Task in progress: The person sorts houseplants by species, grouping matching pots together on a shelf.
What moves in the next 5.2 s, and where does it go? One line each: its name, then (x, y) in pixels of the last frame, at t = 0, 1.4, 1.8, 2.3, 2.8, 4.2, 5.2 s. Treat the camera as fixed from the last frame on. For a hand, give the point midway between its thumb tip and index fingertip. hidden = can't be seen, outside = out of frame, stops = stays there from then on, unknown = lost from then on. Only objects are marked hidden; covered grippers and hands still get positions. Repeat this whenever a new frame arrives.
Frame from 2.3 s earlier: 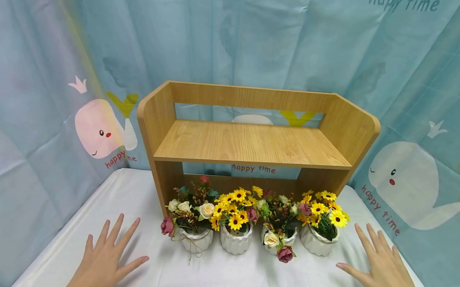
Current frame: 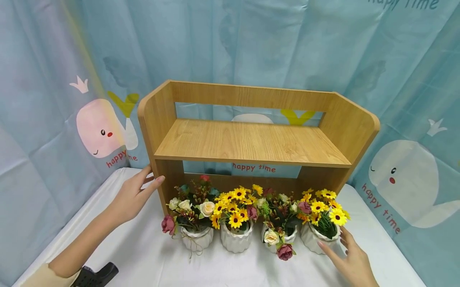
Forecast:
white pot of yellow sunflowers: (321, 227) (321, 227) (321, 227) (327, 227) (334, 223) (338, 203) (329, 174)
left hand: (154, 169) (153, 151) (153, 151) (152, 153) (152, 153) (150, 146) (149, 151)
right hand: (329, 236) (323, 233) (325, 233) (331, 232) (337, 228) (345, 204) (337, 176)

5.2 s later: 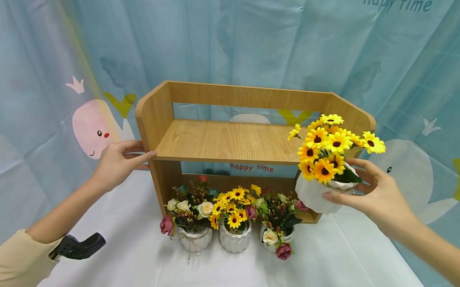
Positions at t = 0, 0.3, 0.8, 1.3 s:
white pot of yellow sunflowers: (326, 174) (321, 165) (309, 150) (291, 138)
right hand: (335, 176) (329, 165) (317, 149) (296, 136)

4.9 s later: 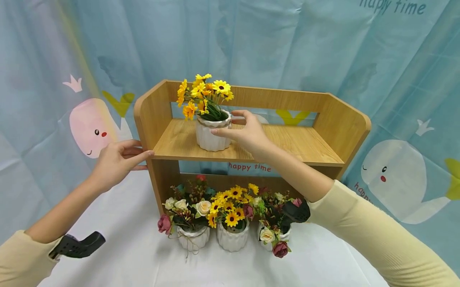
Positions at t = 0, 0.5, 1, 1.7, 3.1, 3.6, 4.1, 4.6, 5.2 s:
right hand: (218, 119) (224, 133) (225, 148) (226, 175) (224, 220) (228, 230) (232, 228) (232, 225) (228, 224)

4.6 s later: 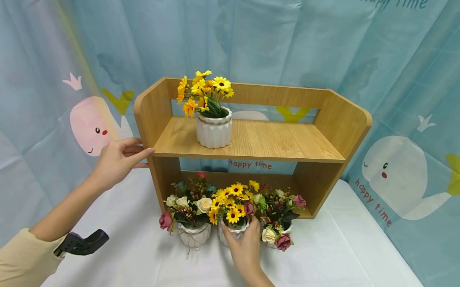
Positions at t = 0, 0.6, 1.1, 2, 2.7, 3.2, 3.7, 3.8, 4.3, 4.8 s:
white pot of yellow sunflowers: (233, 219) (233, 220) (233, 220) (228, 220) (229, 210) (235, 199) (244, 184) (247, 180) (257, 163) (270, 147)
right hand: (233, 222) (229, 221) (228, 223) (222, 224) (225, 213) (232, 200) (243, 185) (246, 182) (256, 165) (269, 148)

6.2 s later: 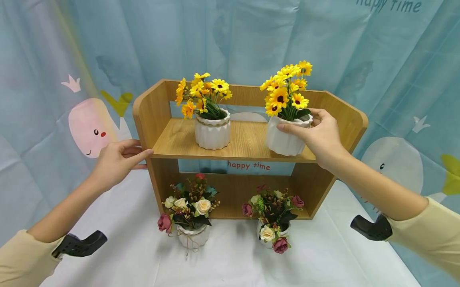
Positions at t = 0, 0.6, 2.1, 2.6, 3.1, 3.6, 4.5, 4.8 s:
right hand: (290, 115) (291, 111) (297, 117) (300, 132) (299, 153) (300, 171) (303, 216) (294, 229)

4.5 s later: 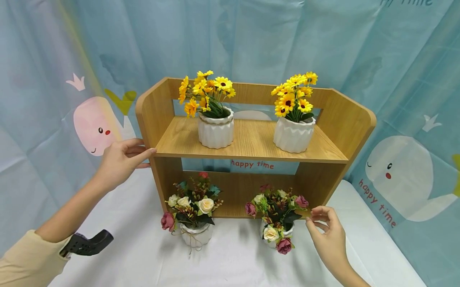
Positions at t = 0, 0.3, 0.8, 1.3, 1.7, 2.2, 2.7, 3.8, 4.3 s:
white pot of pink and cream roses: (277, 221) (277, 221) (277, 221) (277, 220) (278, 220) (278, 217) (276, 210) (254, 193) (246, 187)
right hand: (307, 217) (298, 230) (285, 236) (282, 238) (284, 238) (285, 234) (282, 227) (259, 207) (251, 200)

